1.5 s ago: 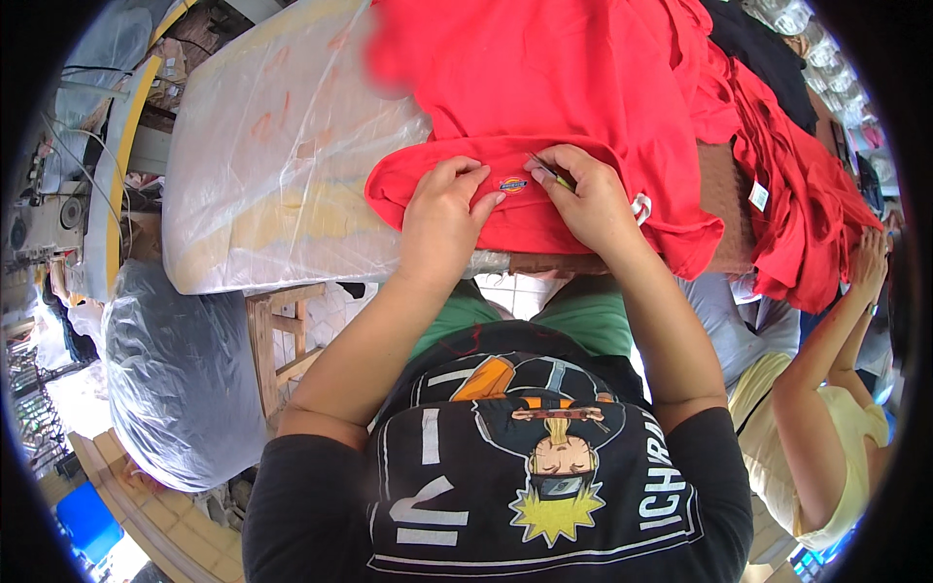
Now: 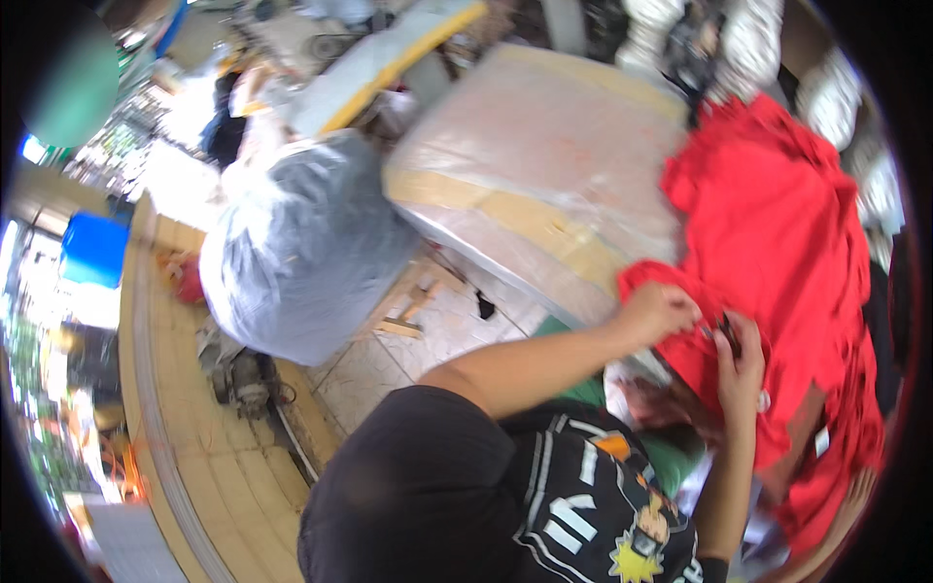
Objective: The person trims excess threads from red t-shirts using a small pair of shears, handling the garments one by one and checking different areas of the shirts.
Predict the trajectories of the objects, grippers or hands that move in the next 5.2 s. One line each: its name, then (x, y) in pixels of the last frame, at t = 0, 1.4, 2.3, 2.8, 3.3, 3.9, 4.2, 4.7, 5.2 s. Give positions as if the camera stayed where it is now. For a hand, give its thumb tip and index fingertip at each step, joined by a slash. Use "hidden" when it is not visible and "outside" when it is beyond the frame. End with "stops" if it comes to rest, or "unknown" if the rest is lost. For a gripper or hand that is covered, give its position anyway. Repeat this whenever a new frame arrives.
small yellow thread shears: (729, 335) (737, 290) (733, 283) stops
left hand: (693, 312)/(691, 316) (330, 472)/(385, 473) (660, 528)/(673, 521) (624, 550)/(642, 565) stops
right hand: (720, 334)/(725, 314) (734, 306)/(741, 281) (642, 548)/(625, 543) (620, 562)/(627, 544) outside/(629, 580) (595, 570)/(630, 563) (598, 567)/(635, 565) (595, 575)/(625, 572) (593, 580)/(623, 579)

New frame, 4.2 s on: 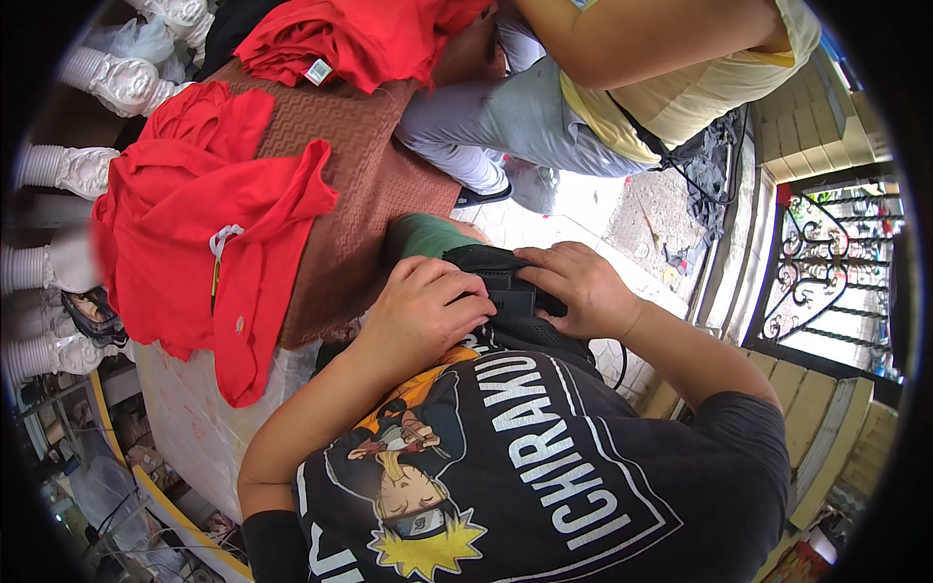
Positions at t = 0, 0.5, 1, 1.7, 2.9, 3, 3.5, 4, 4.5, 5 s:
red t-shirt: (214, 248) (214, 248) (214, 248) (214, 248) (214, 248) (214, 248) (214, 248) (214, 248) (213, 275) (186, 306)
small yellow thread shears: (216, 274) (216, 274) (216, 274) (216, 274) (216, 274) (216, 274) (216, 274) (232, 285) (192, 203) (238, 111)
left hand: (477, 324)/(487, 311) (484, 320)/(491, 308) (486, 322)/(496, 303) (447, 305)/(447, 280) (448, 303)/(447, 289) (490, 350)/(499, 319) (702, 582)/(706, 557) (221, 416)/(218, 406) (242, 349)/(225, 343) (202, 494)/(200, 491)
right hand: (541, 317)/(525, 275) (551, 318)/(537, 284) (559, 320)/(545, 287) (551, 279)/(539, 267) (502, 256)/(500, 243) (469, 227)/(467, 209) (291, 160)/(286, 149) (237, 278)/(230, 274) (197, 189)/(183, 183) (233, 111)/(230, 106)

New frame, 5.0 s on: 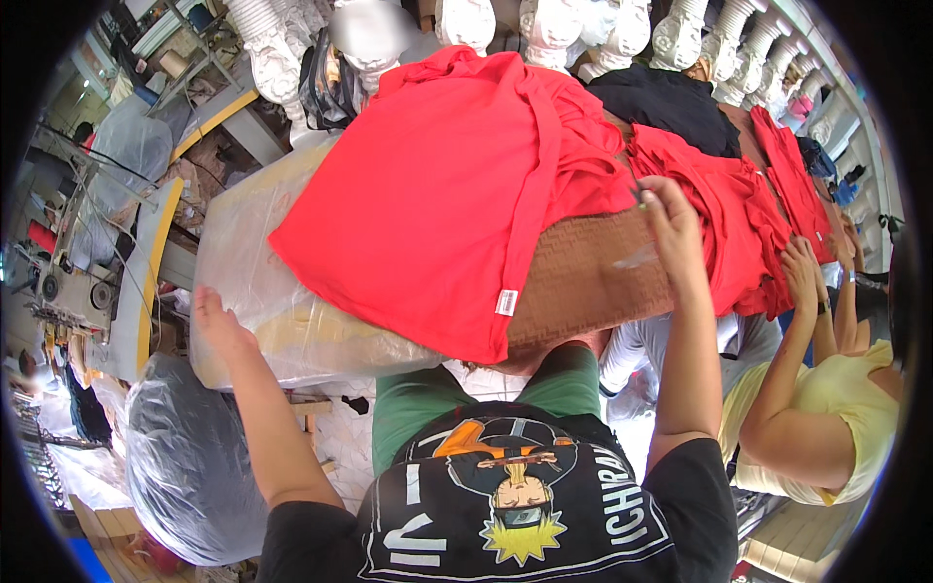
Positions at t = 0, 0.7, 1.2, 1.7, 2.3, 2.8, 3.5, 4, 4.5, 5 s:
red t-shirt: (430, 211) (432, 151) (444, 252) (457, 263) (457, 263) (457, 263) (432, 257) (443, 241) (469, 279) (487, 272)
small yellow thread shears: (639, 197) (631, 62) (615, 241) (635, 261) (599, 254) (599, 253) (608, 246) (609, 242) (610, 238) (654, 262)
left hand: (213, 289)/(211, 282) (315, 277)/(312, 273) (278, 347)/(278, 339) outside outside outside (459, 208)/(442, 195) (603, 187)/(578, 174) (481, 231)/(472, 234) (515, 151)/(509, 127)
right hand: (640, 195)/(637, 184) (611, 72)/(613, 75) (611, 255)/(609, 250) (617, 265)/(627, 248) (613, 271)/(609, 252) (603, 264)/(613, 252) (621, 242)/(614, 253) (623, 244)/(617, 245) (621, 242)/(621, 245) (652, 269)/(660, 255)

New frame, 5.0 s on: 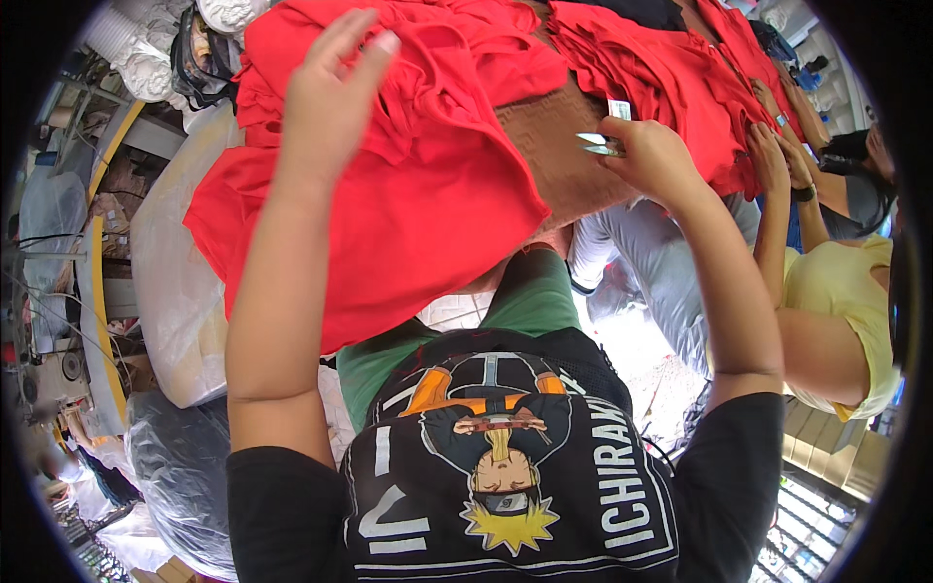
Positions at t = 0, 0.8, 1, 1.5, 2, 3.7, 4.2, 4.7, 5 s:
red t-shirt: (394, 197) (375, 205) (375, 205) (375, 205) (375, 205) (383, 112) (377, 126) (352, 178) (346, 171)
small yellow thread shears: (601, 144) (588, 192) (589, 203) (538, 249) (581, 211) (558, 146) (559, 146) (555, 131) (547, 137)
left hand: (380, 49)/(374, 26) (494, 212)/(494, 209) (490, 213)/(490, 215) (495, 222)/(492, 214) (491, 276)/(505, 256) (483, 116)/(474, 114) (499, 165)/(491, 127) (499, 149)/(484, 115) (487, 120)/(476, 105)
right hand: (599, 152)/(607, 135) (569, 192)/(575, 186) (566, 208)/(577, 197) (524, 261)/(537, 246) (564, 220)/(582, 209) (539, 146)/(556, 142) (541, 145)/(558, 136) (544, 135)/(561, 122) (544, 142)/(555, 121)

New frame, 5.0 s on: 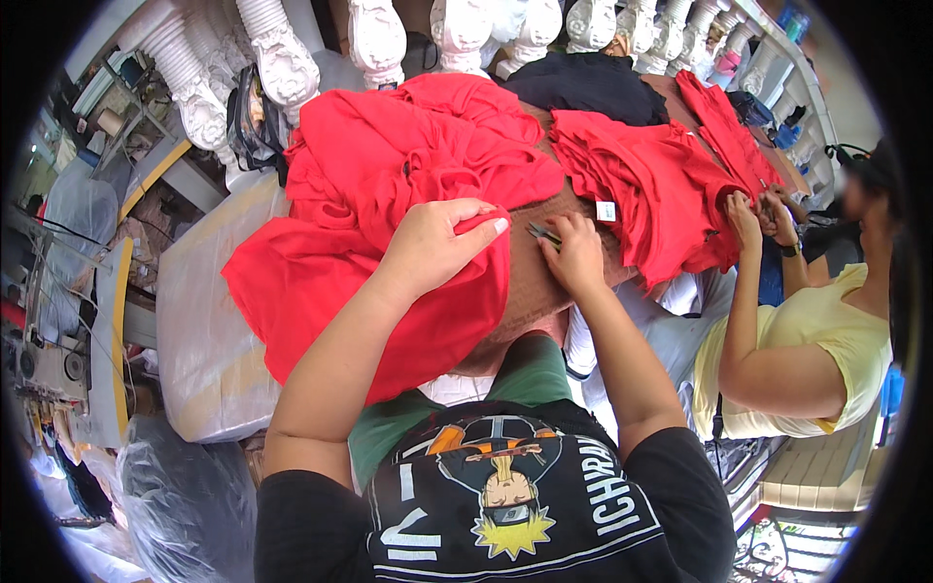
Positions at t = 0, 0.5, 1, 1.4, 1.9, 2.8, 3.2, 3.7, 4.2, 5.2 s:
red t-shirt: (386, 255) (381, 330) (447, 203) (399, 196) (513, 95) (552, 89) stops
red t-shirt: hidden hidden (310, 218) (310, 218) (310, 218) (310, 218) (356, 126) (104, 303) (230, 517) (399, 257)
left hand: (499, 224)/(490, 211) (619, 110)/(623, 95) (195, 123)/(206, 100) (302, 111)/(286, 62) (457, 164)/(440, 58) (387, 339)/(385, 314) (392, 326)/(389, 305) (370, 288)/(361, 271) (414, 250)/(431, 197) (261, 314)/(270, 306)
right hand: (541, 239)/(550, 220) (359, 279)/(367, 205) (460, 104)/(430, 48) (445, 177)/(490, 60) (519, 68)/(517, 40) (573, 103)/(603, 91) (448, 190)/(484, 188) (470, 180)/(460, 175) (652, 54)/(618, 26) (546, 239)/(542, 221)

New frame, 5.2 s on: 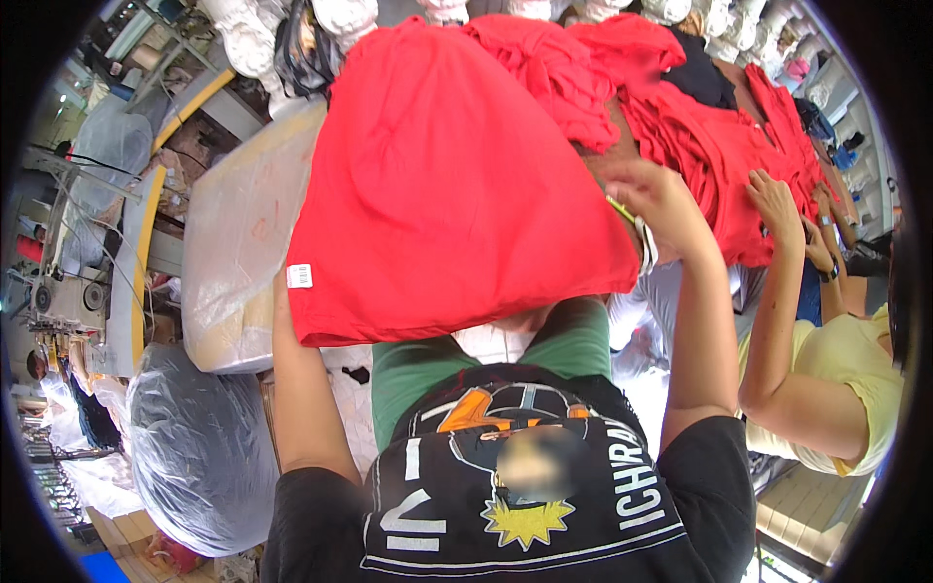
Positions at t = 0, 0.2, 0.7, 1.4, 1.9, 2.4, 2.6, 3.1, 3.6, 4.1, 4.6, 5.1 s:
red t-shirt: (452, 197) (450, 207) (439, 211) (445, 193) (376, 156) (505, 156) (533, 146) (504, 171) (473, 185) stops
small yellow thread shears: (622, 211) (621, 200) (617, 171) (496, 409) (633, 219) (667, 224) (621, 239) (611, 260) (574, 258) (560, 248) (559, 255) (548, 253)
left hand: (296, 242)/(307, 235) (301, 250)/(321, 251) (350, 251)/(363, 257) (289, 67)/(331, 59) outside (514, 255)/(522, 229) (515, 248)/(519, 232) (450, 198)/(459, 184) (530, 267)/(524, 241) (534, 261)/(529, 247) (528, 242)/(522, 237) (532, 241)/(524, 237)
right hand: (613, 199)/(610, 180) (613, 191)/(619, 179) (614, 165)/(604, 157) (495, 421)/(425, 412) (575, 224)/(559, 187) (634, 225)/(639, 210) (611, 244)/(618, 217) (604, 249)/(603, 227) (565, 262)/(566, 245) (556, 256)/(557, 236) (559, 261)/(555, 247) (553, 260)/(550, 245)

